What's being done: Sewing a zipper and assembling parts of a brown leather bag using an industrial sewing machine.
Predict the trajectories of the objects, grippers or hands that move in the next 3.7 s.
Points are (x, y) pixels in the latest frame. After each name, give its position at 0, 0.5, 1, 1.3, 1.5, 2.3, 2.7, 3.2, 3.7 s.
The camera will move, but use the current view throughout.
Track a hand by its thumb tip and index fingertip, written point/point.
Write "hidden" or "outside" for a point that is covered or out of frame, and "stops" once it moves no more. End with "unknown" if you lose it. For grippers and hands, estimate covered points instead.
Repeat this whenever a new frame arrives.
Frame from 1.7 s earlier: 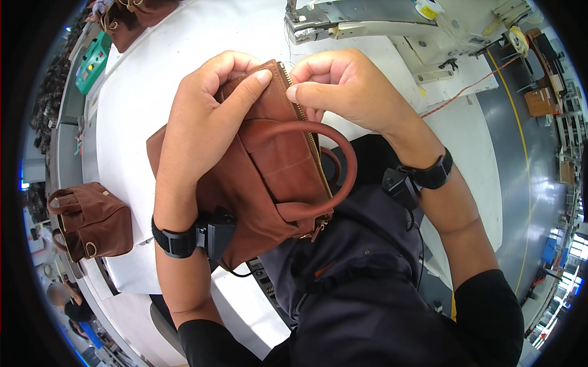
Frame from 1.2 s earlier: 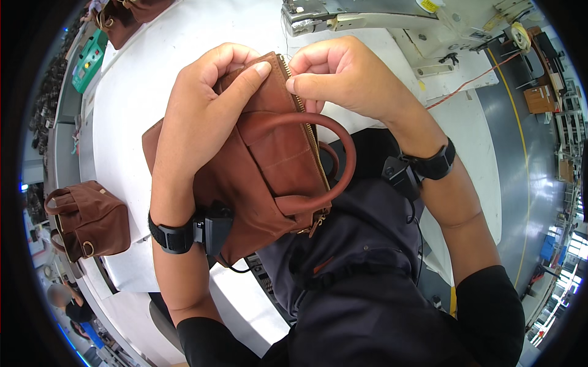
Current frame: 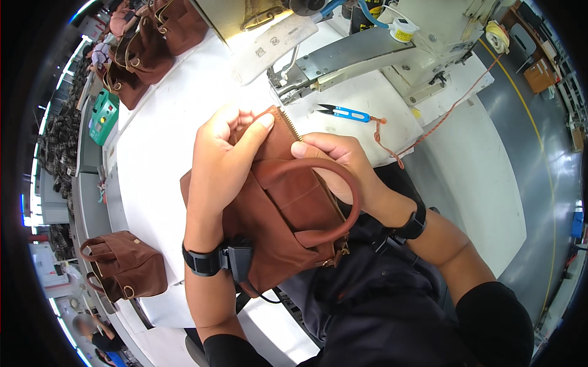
brown leather handbag with gold zipper: (274, 206) (287, 185) (282, 186) (285, 187) (286, 189) (274, 183) stops
left hand: (266, 121)/(266, 115) (265, 96)/(269, 78) (251, 85)/(258, 84) (262, 90)/(262, 93) (255, 97)/(255, 102) (237, 107)/(235, 105) (252, 92)/(253, 81) (254, 92)/(263, 83) (257, 94)/(263, 84)
right hand: (293, 151)/(294, 168) (312, 122)/(313, 146) (298, 118)/(297, 134) (310, 127)/(310, 151) (312, 127)/(313, 152) (291, 106)/(294, 125) (291, 107)/(292, 122) (336, 74)/(326, 82) (287, 60)/(298, 78)

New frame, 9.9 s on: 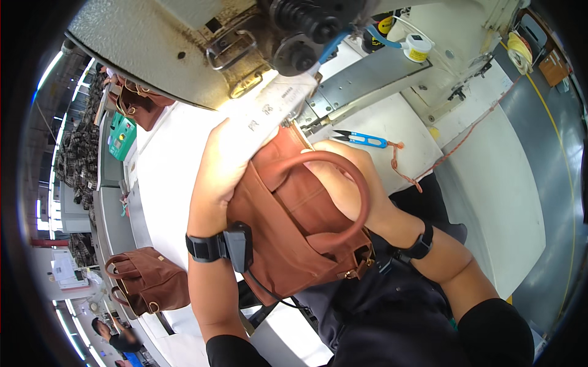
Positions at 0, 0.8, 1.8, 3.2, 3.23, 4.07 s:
brown leather handbag with gold zipper: (292, 218) (291, 223) (288, 219) (287, 208) (287, 209) (282, 217)
left hand: (265, 129)/(268, 112) (262, 129)/(251, 117) (259, 126)/(262, 117) (256, 130)/(249, 105) (258, 134)/(252, 109) (253, 194)/(240, 176)
right hand: (308, 164)/(304, 161) (306, 162)/(300, 161) (305, 158)/(299, 152) (298, 146)/(302, 150) stops

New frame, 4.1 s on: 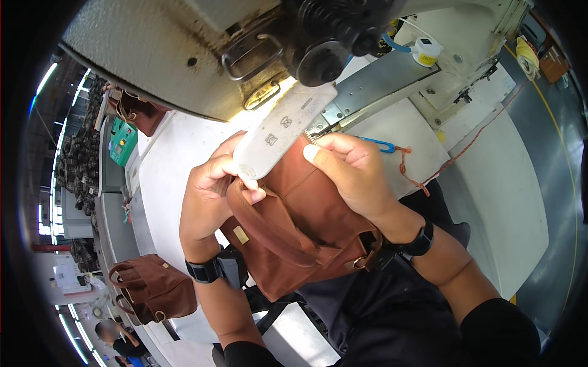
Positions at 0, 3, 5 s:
brown leather handbag with gold zipper: (296, 222) (295, 212) (271, 239)
left hand: (265, 199)/(251, 182) (249, 129)/(256, 132) (238, 188)/(232, 185)
right hand: (310, 151)/(307, 160) (382, 111)/(367, 102) unknown

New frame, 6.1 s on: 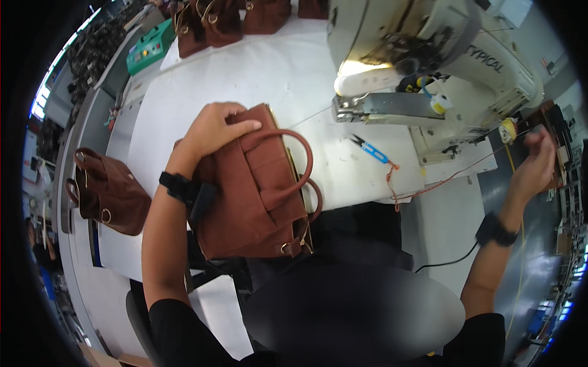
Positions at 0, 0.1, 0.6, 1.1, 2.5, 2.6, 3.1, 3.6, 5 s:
brown leather handbag with gold zipper: (250, 186) (253, 186) (253, 186) (252, 186) (256, 191) (256, 195) (293, 195) (253, 223) (253, 214)
blue thread snips on orange cord: (371, 150) (371, 150) (358, 145) (308, 140) (366, 141) stops
left hand: (257, 126)/(245, 121) (260, 123)/(248, 118) (255, 125)/(245, 123) (252, 126)/(246, 125) (238, 125)/(238, 112) (215, 102)/(223, 89) (221, 104)/(232, 93) (197, 198)/(197, 171) (193, 197)/(203, 198)
right hand: (539, 137)/(534, 125) (465, 164)/(460, 154) (363, 151)/(362, 139) (309, 141)/(302, 148) (301, 211)/(292, 192) (308, 229)/(288, 207) (322, 226)/(321, 226) (307, 225)/(292, 176) (338, 162)/(317, 131)

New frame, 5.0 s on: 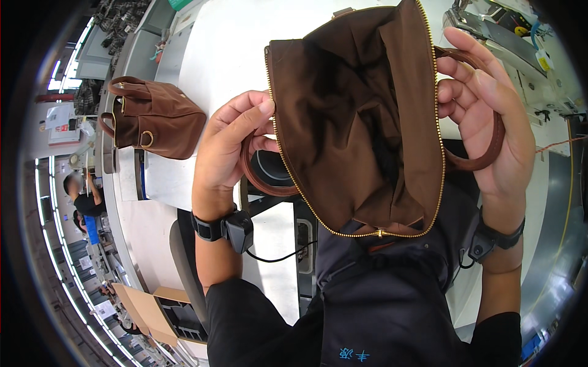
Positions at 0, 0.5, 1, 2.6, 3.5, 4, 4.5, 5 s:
brown leather handbag with gold zipper: (354, 124) (355, 125) (355, 126) (345, 109) (339, 106) (340, 104) (340, 108) (336, 113)
left hand: (261, 102)/(275, 104) (263, 102)/(277, 103) (264, 105)/(278, 104) (232, 77)/(240, 94) (240, 55)/(240, 84) (240, 55)/(244, 81) (235, 68)/(245, 87) (218, 80)/(239, 77)
right hand: (489, 73)/(443, 36) (492, 74)/(446, 38) (490, 78)/(446, 41) (450, 59)/(424, 49) (431, 66)/(413, 60) (446, 91)/(423, 89) (411, 185)/(411, 208) (398, 197)/(391, 199)

